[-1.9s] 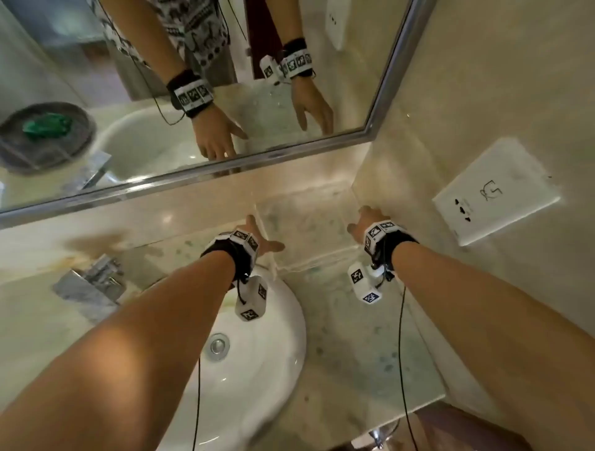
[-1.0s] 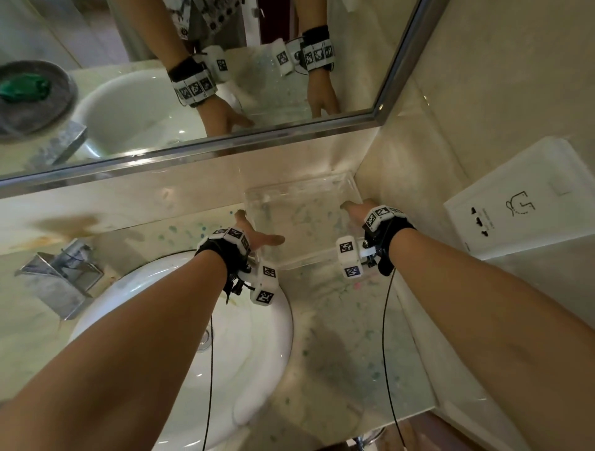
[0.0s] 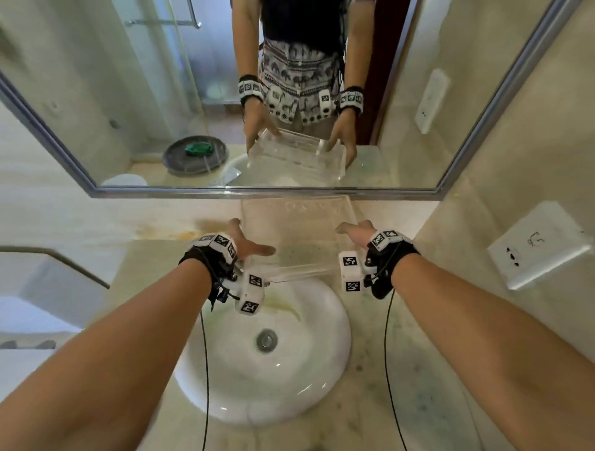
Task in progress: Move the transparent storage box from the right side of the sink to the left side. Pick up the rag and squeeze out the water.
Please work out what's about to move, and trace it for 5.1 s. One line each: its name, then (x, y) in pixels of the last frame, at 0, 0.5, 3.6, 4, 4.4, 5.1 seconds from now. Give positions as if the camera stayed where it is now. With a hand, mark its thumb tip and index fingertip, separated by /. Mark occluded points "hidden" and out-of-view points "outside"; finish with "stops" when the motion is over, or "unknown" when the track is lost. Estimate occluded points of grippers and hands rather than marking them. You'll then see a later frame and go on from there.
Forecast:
transparent storage box: (297, 237) (177, 256) (153, 272) stops
left hand: (275, 251)/(240, 223) (127, 290)/(94, 252) (121, 320)/(128, 317) (122, 319)/(118, 327) (92, 321)/(94, 306) (45, 409)/(49, 387)
right hand: (332, 229)/(357, 226) (216, 239)/(252, 229) (167, 280)/(179, 272) (161, 281)/(176, 272) (117, 307)/(131, 293) (98, 377)/(93, 383)

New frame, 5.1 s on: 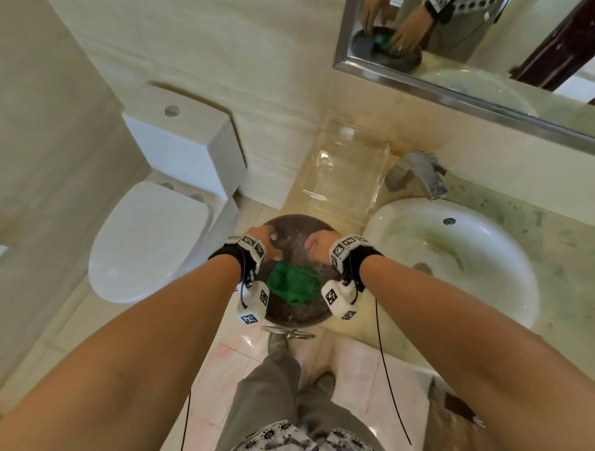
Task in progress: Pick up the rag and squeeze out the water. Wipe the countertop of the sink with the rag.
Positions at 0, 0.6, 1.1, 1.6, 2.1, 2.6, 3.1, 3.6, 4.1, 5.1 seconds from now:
green rag: (294, 283) (297, 287) (335, 253) (469, 261) (533, 272) (538, 324) (496, 339) (413, 307) (368, 302) (371, 325)
left hand: (282, 256)/(275, 239) (288, 275)/(279, 271) (336, 238)/(338, 235) (465, 243)/(466, 225) (534, 249)/(528, 238) (509, 293)/(505, 277) (434, 325)/(427, 285) (353, 329)/(352, 272) (333, 338)/(344, 280) (340, 327)/(348, 278)
right hand: (314, 248)/(306, 251) (303, 284)/(301, 273) (336, 257)/(332, 232) (465, 255)/(456, 235) (532, 262)/(523, 253) (550, 323)/(550, 305) (509, 339)/(497, 326) (423, 313)/(414, 303) (378, 317)/(370, 295) (377, 344)/(376, 318)

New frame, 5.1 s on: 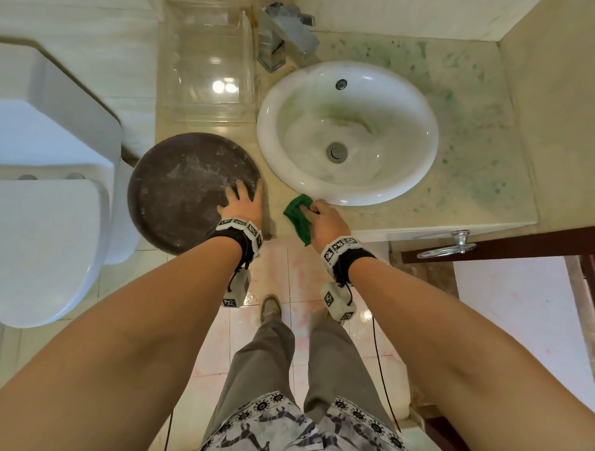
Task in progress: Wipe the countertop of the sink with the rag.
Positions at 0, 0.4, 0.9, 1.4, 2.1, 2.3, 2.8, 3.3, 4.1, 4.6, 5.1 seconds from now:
green rag: (298, 217) (328, 213) (290, 205) (341, 215) (383, 209) (352, 211) (346, 213) (394, 199) (401, 206) (449, 201) (414, 199)
left hand: (269, 232)/(258, 181) (264, 230)/(258, 181) (264, 225)/(260, 181) (261, 229)/(259, 182) (315, 227)/(307, 177) (308, 221)/(301, 178) (291, 214)/(289, 183) (290, 220)/(284, 185) (379, 234)/(390, 183) (373, 229)/(388, 183) (378, 233)/(390, 183)
right hand: (309, 230)/(301, 208) (335, 222)/(331, 209) (295, 225)/(288, 206) (345, 224)/(343, 212) (382, 221)/(382, 207) (354, 226)/(349, 213) (354, 226)/(344, 214) (391, 212)/(391, 201) (409, 220)/(402, 200) (452, 218)/(447, 195) (424, 215)/(417, 194)

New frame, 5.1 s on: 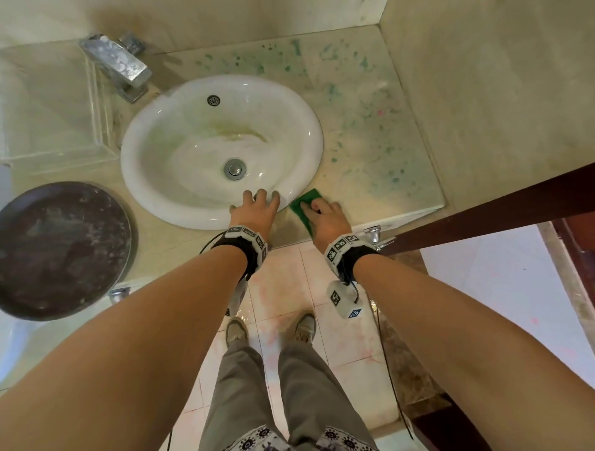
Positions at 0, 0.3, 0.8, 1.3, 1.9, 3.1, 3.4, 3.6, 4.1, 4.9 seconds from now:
green rag: (305, 206) (316, 193) (332, 160) (305, 205) (343, 203) (402, 187) (424, 177) (412, 168) (402, 187) (377, 190)
left hand: (267, 252)/(272, 196) (267, 252)/(271, 196) (267, 252)/(272, 195) (266, 247)/(271, 194) (302, 228)/(288, 185) (296, 223)/(283, 197) (293, 219)/(286, 202) (291, 215)/(284, 197) (289, 201)/(284, 182) (317, 217)/(297, 171)
right hand: (317, 222)/(308, 200) (324, 212)/(314, 188) (336, 183)/(330, 155) (316, 221)/(304, 197) (351, 219)/(341, 197) (407, 206)/(398, 186) (419, 201)/(427, 173) (409, 191)/(414, 163) (405, 210)/(402, 182) (384, 199)/(379, 182)

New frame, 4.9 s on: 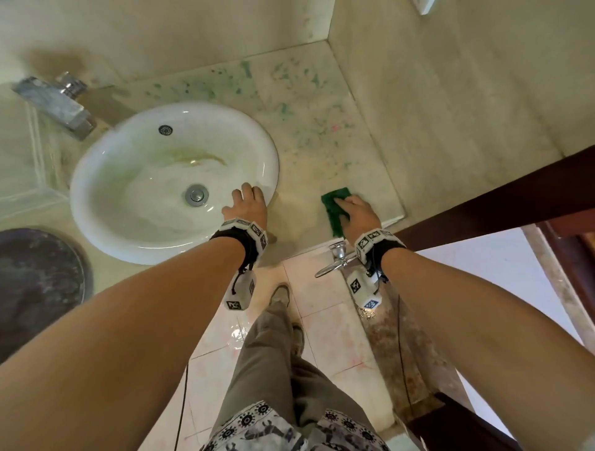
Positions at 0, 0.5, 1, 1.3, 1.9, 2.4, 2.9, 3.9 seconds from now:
green rag: (336, 207) (367, 173) (322, 177) (324, 192) (353, 165) (294, 186) (284, 146) (334, 168)
left hand: (276, 241)/(252, 196) (292, 229)/(264, 166) (290, 222)/(264, 166) (290, 230)/(264, 166) (293, 230)/(265, 165) (293, 231)/(265, 165) (291, 229)/(265, 168) (287, 193)/(264, 136)
right hand: (343, 216)/(337, 198) (362, 191)/(373, 166) (332, 193)/(321, 171) (342, 209)/(324, 186) (355, 187)/(353, 162) (308, 199)/(291, 186) (297, 168)/(282, 145) (344, 182)/(335, 161)

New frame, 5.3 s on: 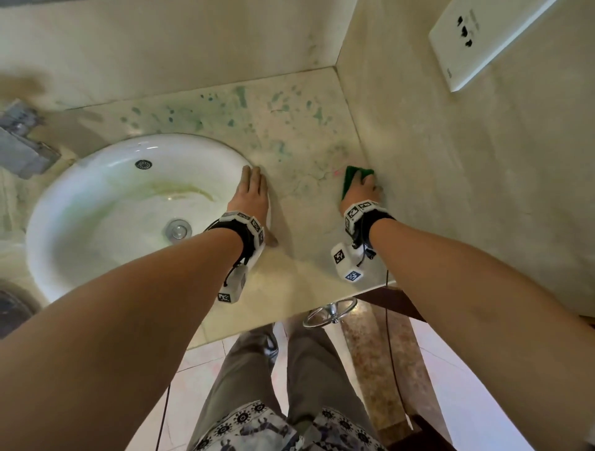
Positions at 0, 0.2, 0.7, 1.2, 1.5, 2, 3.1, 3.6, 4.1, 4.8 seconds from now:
green rag: (356, 179) (357, 167) (313, 189) (318, 170) (296, 172) (289, 207) (351, 164) (321, 145) (328, 145) (312, 145)
left hand: (283, 241)/(259, 173) (284, 242)/(260, 173) (281, 244)/(260, 173) (281, 244)/(258, 173) (279, 244)/(255, 172) (280, 245)/(256, 174) (286, 216)/(250, 160) (287, 217)/(253, 163) stops
right hand: (346, 202)/(362, 171) (347, 189)/(358, 164) (321, 202)/(313, 181) (326, 194)/(315, 162) (314, 190)/(293, 165) (297, 216)/(280, 207) (344, 178)/(358, 159) (327, 163)/(325, 140) (333, 164)/(330, 137) (325, 169)/(311, 137)

